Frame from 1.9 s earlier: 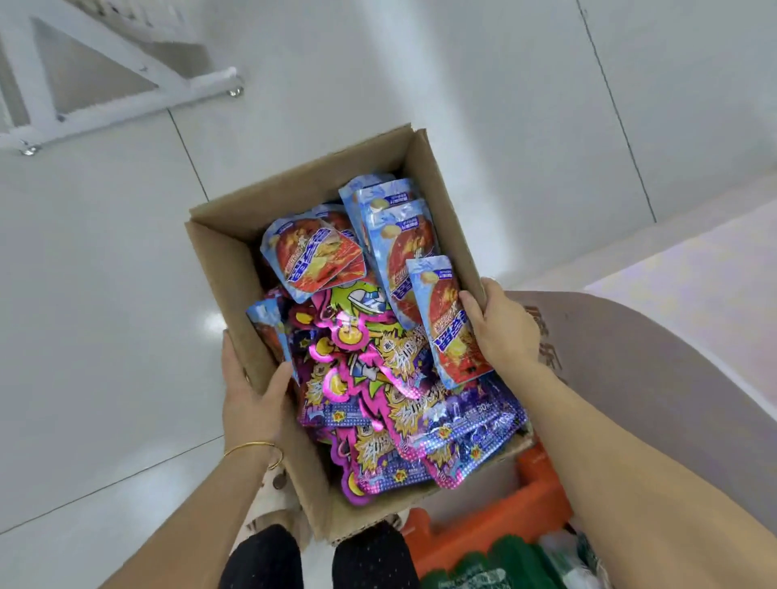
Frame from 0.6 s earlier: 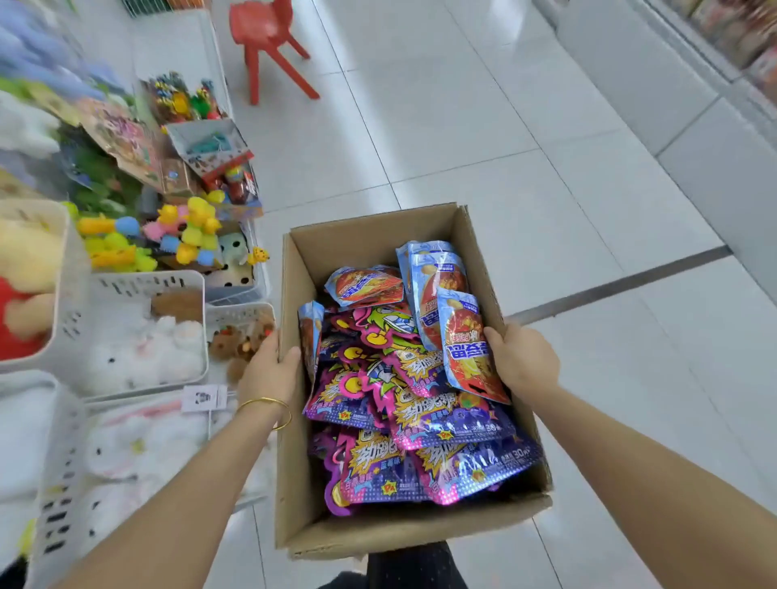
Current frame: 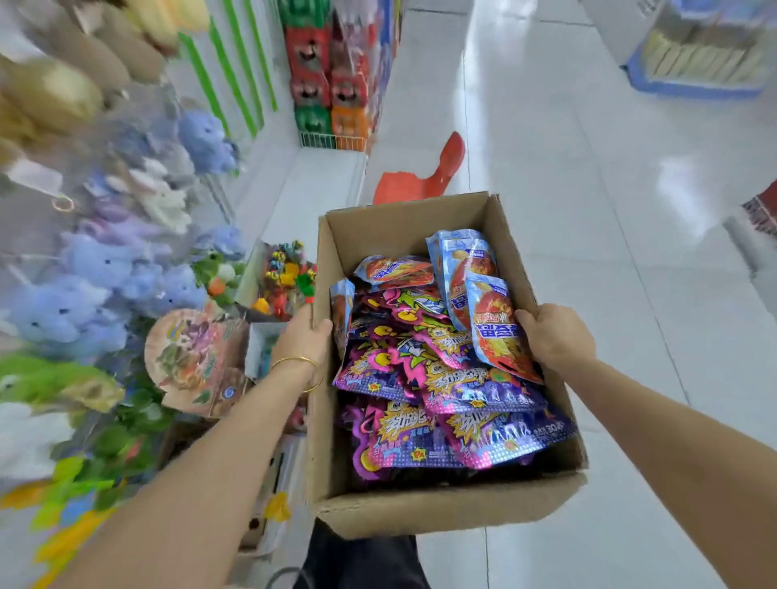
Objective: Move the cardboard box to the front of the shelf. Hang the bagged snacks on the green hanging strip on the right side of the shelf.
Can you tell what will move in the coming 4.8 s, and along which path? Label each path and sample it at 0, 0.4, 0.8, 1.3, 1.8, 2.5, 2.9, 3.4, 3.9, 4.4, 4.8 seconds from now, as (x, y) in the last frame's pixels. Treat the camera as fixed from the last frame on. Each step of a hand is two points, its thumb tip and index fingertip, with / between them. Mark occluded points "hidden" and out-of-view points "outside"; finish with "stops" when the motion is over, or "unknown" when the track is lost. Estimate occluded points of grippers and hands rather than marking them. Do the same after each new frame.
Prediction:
open cardboard box: (437, 362) (401, 156) (350, 109) (319, 141) (320, 164) (316, 115) (318, 129) (328, 127) stops
red and blue snack pouch: (393, 270) (393, 270) (393, 270) (393, 270) (393, 270) (393, 270) (393, 270) (393, 270) (393, 270) (317, 125) (317, 103)
left hand: (325, 320)/(318, 311) (331, 134)/(324, 138) (297, 97)/(292, 99) (284, 134)/(277, 131) (289, 154)/(285, 150) (302, 120)/(295, 118) (297, 126)/(286, 123) (300, 130)/(295, 132) (315, 139)/(304, 147) (309, 118)/(309, 118) (301, 75)/(295, 75)
right hand: (521, 307)/(532, 332) (448, 118)/(457, 134) (386, 87)/(394, 99) (353, 133)/(357, 141) (351, 157)/(354, 167) (330, 95)/(335, 100) (320, 117)/(320, 119) (320, 136)/(315, 131) (320, 131)/(314, 125) (318, 123)/(305, 115) (312, 92)/(310, 93)

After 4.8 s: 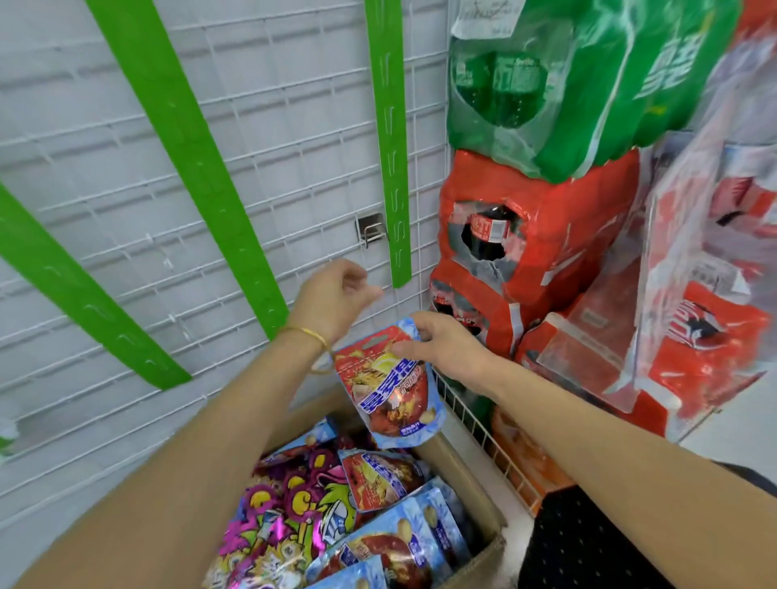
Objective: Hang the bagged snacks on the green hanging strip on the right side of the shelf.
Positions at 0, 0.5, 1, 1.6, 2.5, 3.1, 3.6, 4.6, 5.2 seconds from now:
red and blue snack pouch: (391, 386) (423, 346) (434, 324) (434, 322) (441, 335) (418, 328) (407, 341) stops
red and blue snack pouch: (381, 477) (381, 477) (381, 477) (381, 477) (381, 477) (381, 477) (378, 479) (402, 340) (425, 299)
left hand: (381, 290)/(369, 279) (386, 206)/(372, 195) (414, 224)/(407, 221) (424, 251)/(411, 268) (409, 261)/(411, 277) (398, 281)/(393, 273) (359, 470)/(333, 483) (383, 281)/(379, 280) (411, 214)/(399, 206)
right hand: (392, 349)/(391, 344) (426, 312)/(426, 310) (437, 292)/(437, 286) (436, 279)/(436, 290) (435, 295)/(445, 306) (414, 341)/(421, 329) (380, 394)/(389, 381) (403, 299)/(399, 294) (431, 256)/(435, 258)

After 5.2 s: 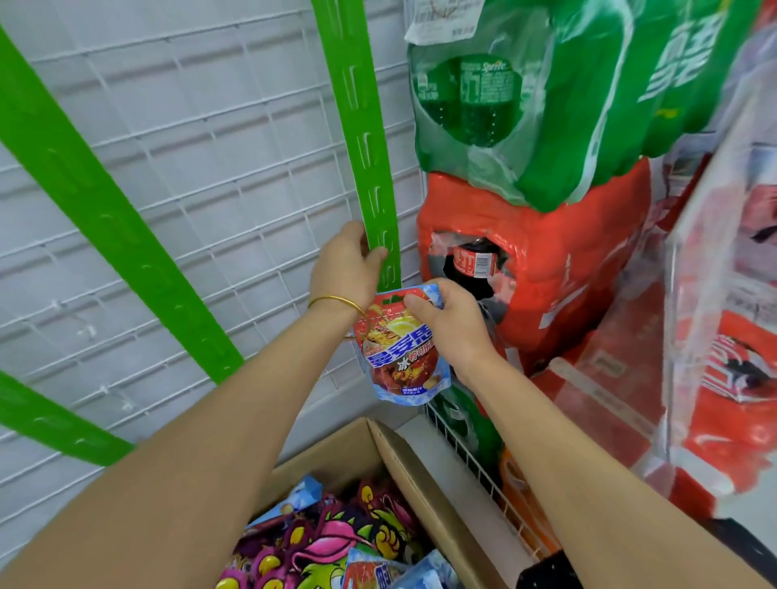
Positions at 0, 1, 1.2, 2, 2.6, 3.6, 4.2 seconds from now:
red and blue snack pouch: (403, 345) (400, 348) (405, 349) (384, 377) stops
red and blue snack pouch: outside outside outside outside (347, 576) (394, 332) (404, 303)
left hand: (382, 246)/(369, 237) (385, 272)/(371, 290) (380, 279)/(371, 292) (352, 372)/(332, 335) (294, 483)/(302, 476) (366, 234)/(346, 207) (385, 225)/(385, 219)
right hand: (407, 294)/(410, 298) (404, 292)/(417, 300) (412, 295)/(423, 303) (365, 451)/(371, 448) (366, 526)/(365, 534) (402, 271)/(404, 282) (413, 234)/(418, 248)

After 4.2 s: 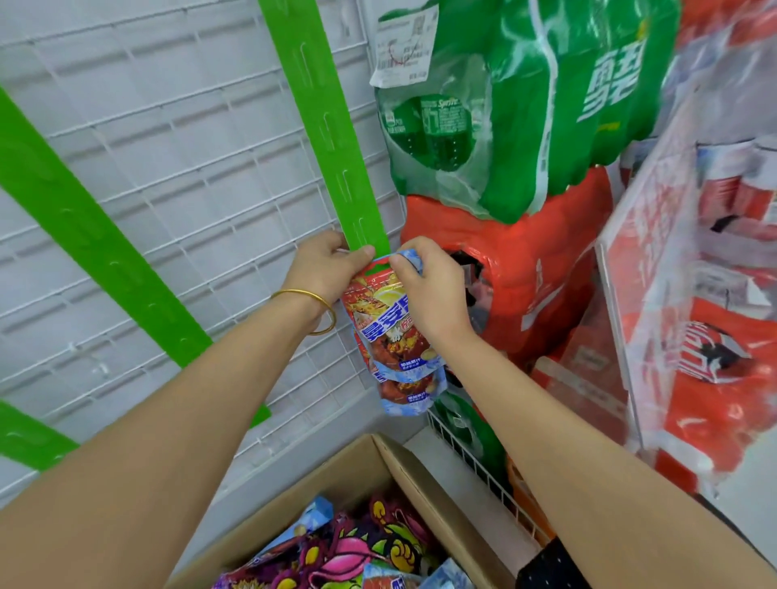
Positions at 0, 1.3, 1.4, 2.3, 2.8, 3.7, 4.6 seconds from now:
red and blue snack pouch: (392, 318) (386, 333) (379, 333) (367, 358) stops
red and blue snack pouch: outside outside outside (370, 566) (344, 444) (376, 277) (375, 301)
left hand: (370, 247)/(370, 242) (361, 271)/(361, 268) (354, 289)/(340, 260) (303, 529)/(314, 529) (310, 400)/(314, 419) (353, 202)/(356, 210) (344, 212)/(346, 228)
right hand: (396, 253)/(402, 266) (404, 303)/(424, 268) (404, 328)/(421, 294) (373, 529)/(385, 530) (345, 376)/(337, 382) (389, 201)/(396, 213) (386, 234)/(400, 219)

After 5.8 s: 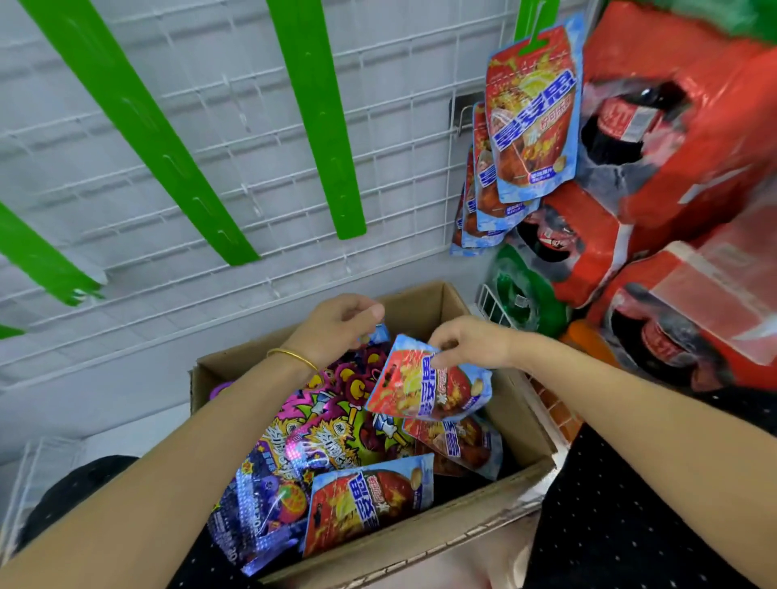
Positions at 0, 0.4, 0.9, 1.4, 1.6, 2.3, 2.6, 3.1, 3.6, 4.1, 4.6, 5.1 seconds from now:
red and blue snack pouch: (429, 384) (450, 262) (592, 76) outside outside (580, 41) outside (573, 74) stops
red and blue snack pouch: (456, 442) (456, 442) (456, 442) (456, 442) (456, 442) (456, 442) (456, 442) (454, 442) (442, 401) (443, 248) (580, 53) outside
left hand: (381, 308)/(384, 307) (413, 251)/(421, 239) outside outside outside outside (449, 102)/(442, 87) (335, 350)/(344, 342) (414, 379)/(410, 360) (417, 231)/(422, 228) outside outside
right hand: (431, 364)/(441, 367) (460, 231)/(451, 233) (599, 14)/(601, 16) outside outside outside (517, 145)/(525, 120) (418, 408)/(388, 406) (420, 361)/(418, 358) (474, 194)/(471, 166) outside outside

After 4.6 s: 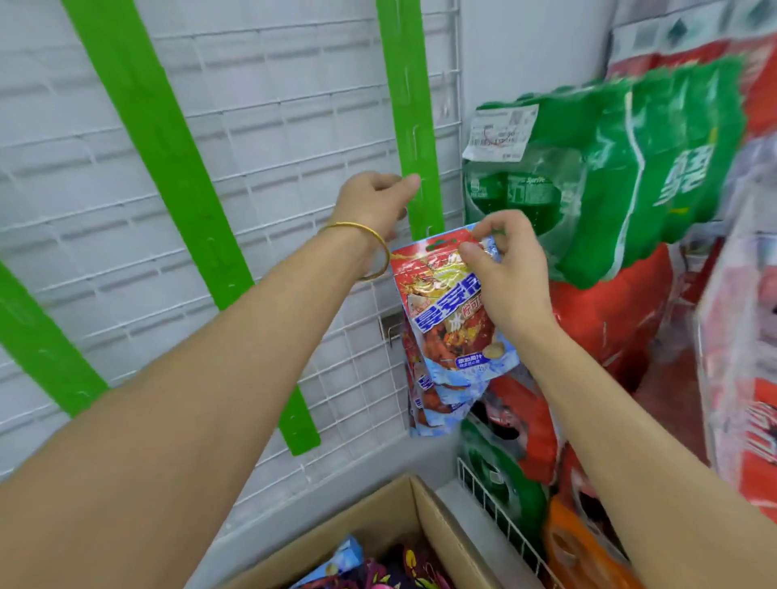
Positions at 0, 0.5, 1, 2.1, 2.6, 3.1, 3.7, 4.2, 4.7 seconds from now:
red and blue snack pouch: (453, 308) (437, 253) (438, 281) (437, 296) stops
red and blue snack pouch: outside outside outside outside outside (400, 416) (444, 211) (431, 231) (435, 240)
left hand: (420, 176)/(417, 187) (428, 154)/(428, 170) (421, 168)/(425, 184) outside outside (365, 379)/(363, 380) (416, 100)/(409, 126) (416, 106)/(414, 144) (395, 159)/(393, 158)
right hand: (463, 244)/(473, 234) (446, 176)/(446, 168) (445, 211)/(446, 205) outside outside (389, 351)/(415, 362) (456, 111)/(473, 106) (440, 139)/(449, 154) (448, 158)/(458, 165)

